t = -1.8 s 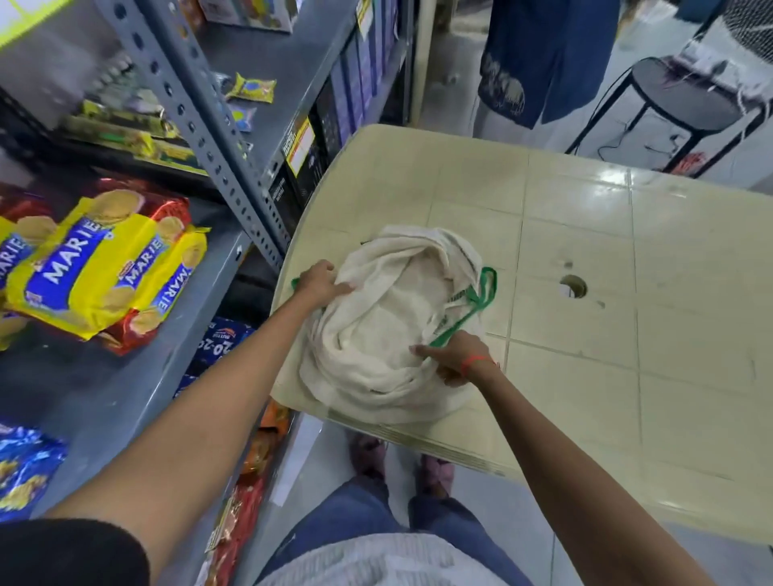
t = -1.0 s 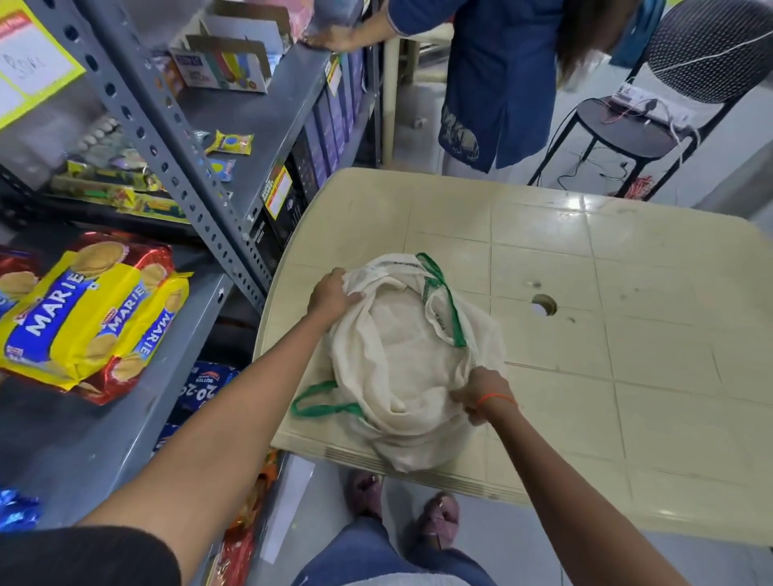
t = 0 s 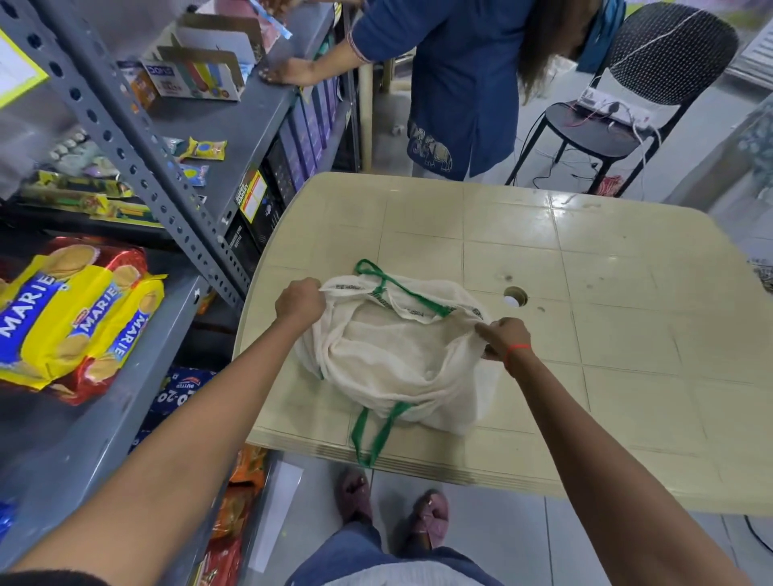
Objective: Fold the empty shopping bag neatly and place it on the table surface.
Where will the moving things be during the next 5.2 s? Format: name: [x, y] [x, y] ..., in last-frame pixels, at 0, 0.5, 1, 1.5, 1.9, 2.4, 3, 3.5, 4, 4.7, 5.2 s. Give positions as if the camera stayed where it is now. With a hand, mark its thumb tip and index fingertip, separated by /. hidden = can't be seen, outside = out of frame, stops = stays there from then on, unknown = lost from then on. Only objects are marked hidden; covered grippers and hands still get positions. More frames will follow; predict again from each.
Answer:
cream cloth shopping bag with green handles: [399, 350] [397, 350] [390, 349] [398, 353] [399, 354] [404, 351] [419, 253] [422, 232] [420, 353] [432, 318] [433, 315]
left hand: [313, 292]/[313, 300] [292, 287]/[286, 306] [294, 288]/[292, 305] [286, 286]/[284, 305] [282, 287]/[280, 304] [254, 262]/[257, 279] [207, 58]/[223, 62] [228, 185]/[244, 203] [256, 377]/[261, 382] [344, 259]/[323, 265] [359, 361]/[353, 364]
right hand: [474, 324]/[486, 336] [497, 355]/[502, 360] [466, 348]/[467, 343] [491, 326]/[495, 325] [505, 327]/[500, 319] [542, 297]/[552, 287] [673, 118]/[663, 99] [614, 242]/[610, 245] [580, 384]/[572, 389] [543, 295]/[555, 295] [516, 391]/[508, 375]

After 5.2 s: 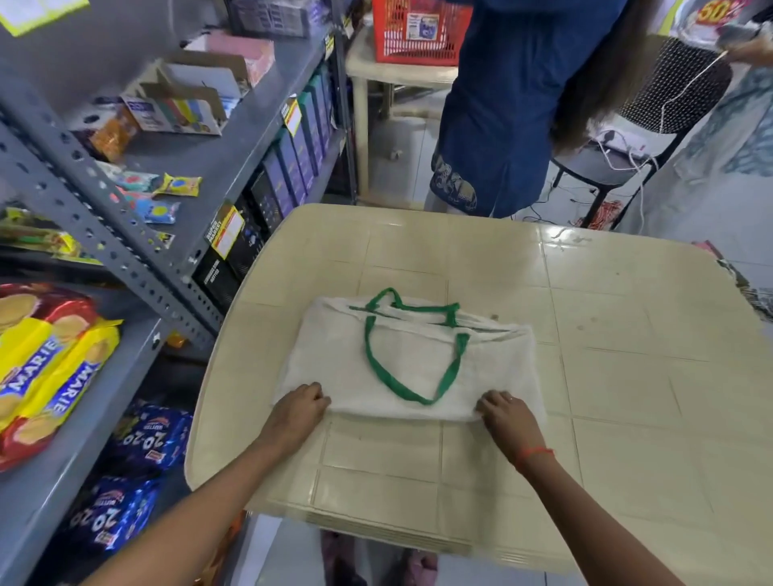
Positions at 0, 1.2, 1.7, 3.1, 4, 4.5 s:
cream cloth shopping bag with green handles: [411, 360] [438, 387] [403, 398] [403, 351] [404, 383] [403, 423]
left hand: [328, 410]/[321, 415] [300, 459]/[313, 444] [356, 427]/[357, 417] [363, 387]/[368, 378] [381, 399]/[365, 384] [365, 420]/[360, 421]
right hand: [499, 444]/[491, 427] [401, 545]/[407, 493] [453, 438]/[459, 447] [426, 411]/[421, 382] [409, 431]/[425, 401] [427, 422]/[429, 427]

